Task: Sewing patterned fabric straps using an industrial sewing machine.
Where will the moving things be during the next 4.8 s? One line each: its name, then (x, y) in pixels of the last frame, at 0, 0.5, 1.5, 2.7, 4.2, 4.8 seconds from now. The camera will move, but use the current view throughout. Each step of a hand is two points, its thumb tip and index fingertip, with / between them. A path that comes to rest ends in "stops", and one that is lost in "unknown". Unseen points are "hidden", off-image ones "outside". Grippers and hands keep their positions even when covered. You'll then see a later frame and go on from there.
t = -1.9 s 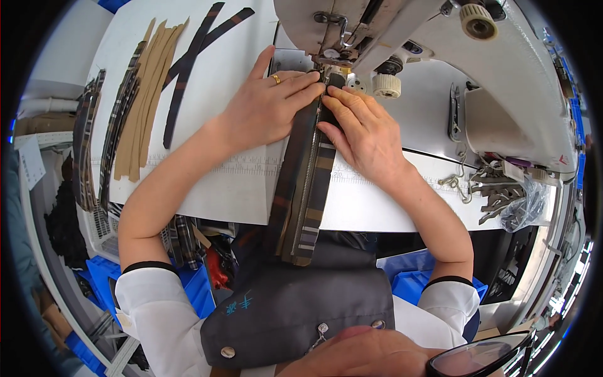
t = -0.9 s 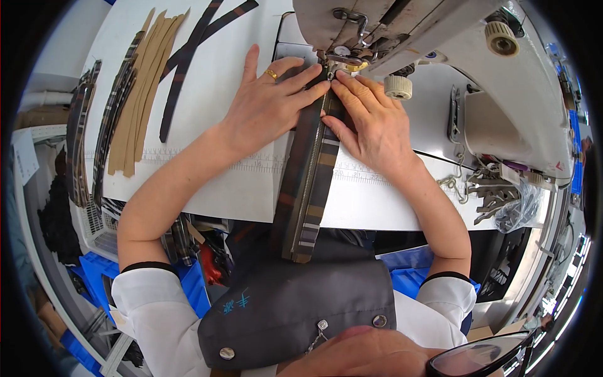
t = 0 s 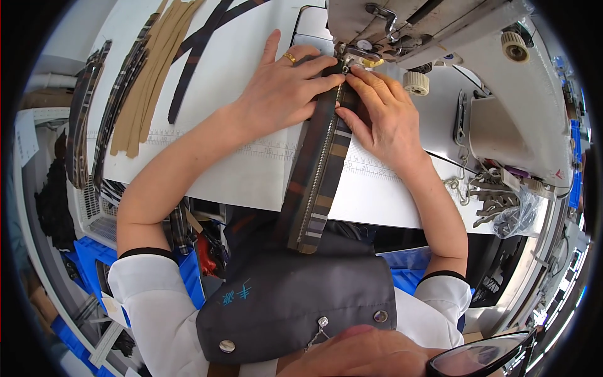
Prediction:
zipper panel with dark plaid strips: (322, 156) (323, 156) (323, 156) (326, 144) (329, 131) (333, 128)
left hand: (305, 93)/(337, 78) (305, 96)/(334, 79) (306, 102)/(336, 85) (307, 93)/(340, 74) (314, 99)/(340, 82) (293, 192)/(299, 183)
right hand: (340, 109)/(354, 77) (342, 110)/(352, 79) (344, 111)/(352, 77) (348, 97)/(356, 67) (368, 105)/(363, 79) (331, 214)/(320, 202)

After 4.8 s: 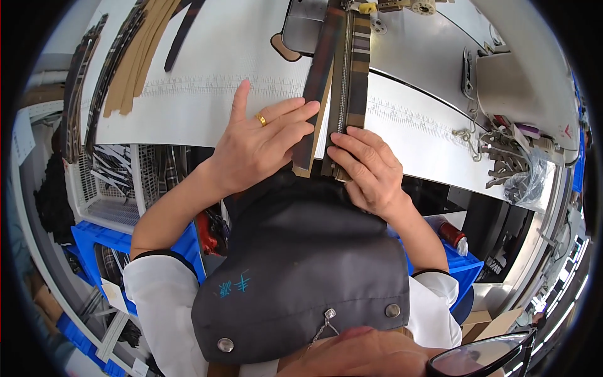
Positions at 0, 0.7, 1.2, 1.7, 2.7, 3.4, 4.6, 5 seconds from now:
zipper panel with dark plaid strips: (339, 71) (339, 73) (338, 74) (336, 76) (334, 74) (336, 74) (343, 50) (346, 35)
left hand: (297, 140)/(304, 127) (301, 147)/(312, 133) (299, 143)/(303, 135) (289, 145)/(308, 138) (339, 48)/(347, 29) (327, 58)/(333, 32) (318, 58)/(330, 32) (318, 49)/(328, 29)
right hand: (340, 165)/(328, 148) (332, 171)/(325, 155) (328, 170)/(322, 154) (317, 188)/(319, 163) (320, 177)/(314, 149) (324, 182)/(318, 156) (327, 167)/(323, 138) (334, 146)/(327, 120)

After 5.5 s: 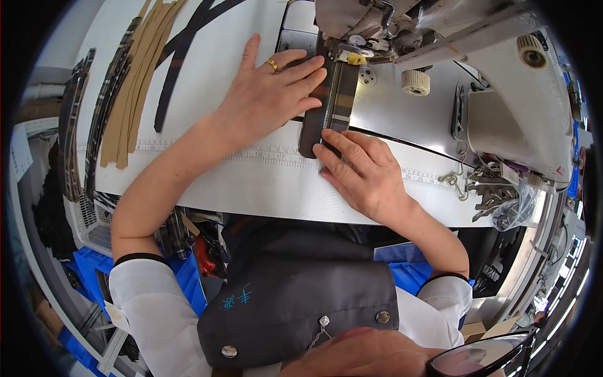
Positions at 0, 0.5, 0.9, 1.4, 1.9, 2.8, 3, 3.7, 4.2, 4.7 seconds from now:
zipper panel with dark plaid strips: (336, 74) (338, 74) (337, 69) (331, 64) (330, 60) (327, 46) (323, 40) outside outside (72, 113)
left hand: (308, 103)/(318, 74) (309, 99)/(320, 75) (305, 94)/(319, 72) (298, 83)/(316, 71) (292, 81)/(319, 70) (311, 71)/(319, 54) (306, 67)/(319, 54) outside outside (80, 105)/(66, 94)
right hand: (327, 173)/(321, 148) (333, 141)/(325, 117) (337, 115)/(329, 92) (343, 98)/(334, 77) (351, 92)/(334, 74) (339, 92)/(346, 71) (361, 109)/(365, 95) (377, 108)/(374, 99) (382, 102)/(380, 93) (388, 97)/(384, 89)

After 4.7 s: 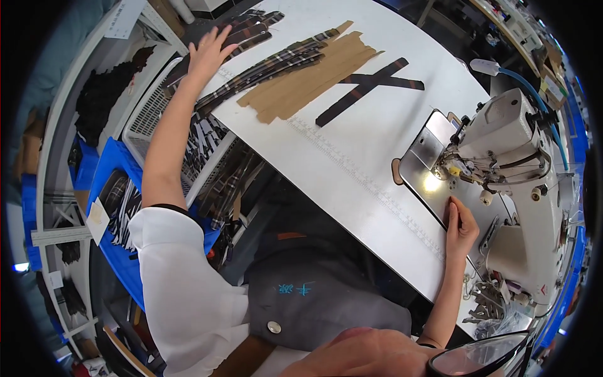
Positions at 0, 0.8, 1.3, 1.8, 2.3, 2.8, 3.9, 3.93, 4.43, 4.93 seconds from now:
zipper panel with dark plaid strips: (231, 40) (228, 52) stops
tan fabric strip: hidden (315, 83) (358, 172) (374, 190) (402, 208) (385, 196) (416, 210) (414, 209) (367, 218) (369, 209)
olive metal-toothed zipper: hidden hidden hidden hidden hidden (482, 289) (438, 260) (436, 258) (424, 249) (433, 241)
left hand: (233, 42)/(230, 21) (336, 69)/(329, 63) (394, 146)/(393, 151) (387, 181)/(391, 175) (375, 212)/(405, 208) (382, 170)/(396, 163) (409, 220)/(421, 201) (409, 209)/(426, 185) (365, 220)/(393, 197) (364, 215)/(392, 197)
right hand: (453, 204)/(453, 197) (324, 111)/(338, 88) (378, 210)/(378, 177) (452, 172)/(448, 167) (456, 164)/(449, 159) (476, 293)/(481, 284) (440, 273)/(443, 260) (443, 269)/(447, 255) (427, 253)/(427, 244) (467, 245)/(466, 235)

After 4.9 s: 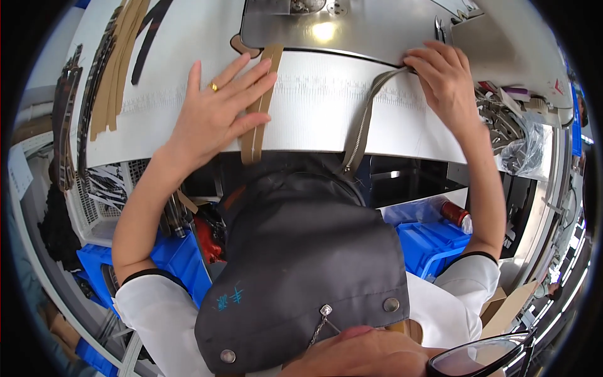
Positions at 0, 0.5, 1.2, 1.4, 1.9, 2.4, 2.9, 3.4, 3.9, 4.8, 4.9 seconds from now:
tan fabric strip: (259, 108) (265, 107) (281, 95) (283, 95) (279, 90) (287, 76) (286, 73) (282, 74) (283, 75) (282, 79) (283, 84)
olive metal-toothed zipper: (375, 87) (335, 93) (320, 97) (319, 94) (337, 89) (343, 89) (324, 72) (312, 76) (311, 79) stops
left hand: (261, 118)/(274, 76) (270, 115)/(280, 75) (287, 107)/(314, 81) (289, 110)/(311, 83) (284, 84)/(287, 37) (292, 48)/(298, 18) (292, 40)/(295, 19) (284, 32)/(288, 19) (287, 35)/(294, 16) stops
right hand: (423, 67)/(411, 56) (357, 59)/(338, 43) (323, 63)/(340, 63) (336, 51)/(344, 29) (353, 69)/(338, 50) (365, 58)/(353, 37) (342, 31)/(330, 20) (323, 33)/(309, 23) (325, 34)/(312, 24) (311, 45)/(306, 24) (309, 52)/(304, 25)

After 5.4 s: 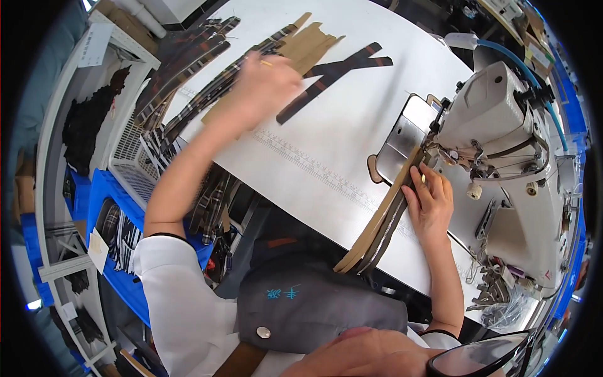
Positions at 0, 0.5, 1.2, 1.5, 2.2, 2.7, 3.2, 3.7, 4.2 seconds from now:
plaid fabric strip with white stripes: hidden (235, 70) (205, 106) (274, 206) (268, 215) (265, 221) (368, 210) (369, 204) (372, 204)
dark fabric strip with red bands: (326, 80) (326, 80) (326, 80) (312, 121) (300, 93) stops
left hand: (296, 92)/(295, 83) (264, 51)/(251, 51) (279, 100)/(277, 98) (311, 214)/(321, 193) (317, 216)/(330, 202) (287, 214)/(318, 207) (387, 177)/(412, 167) (389, 157)/(411, 158) (396, 162)/(411, 160)

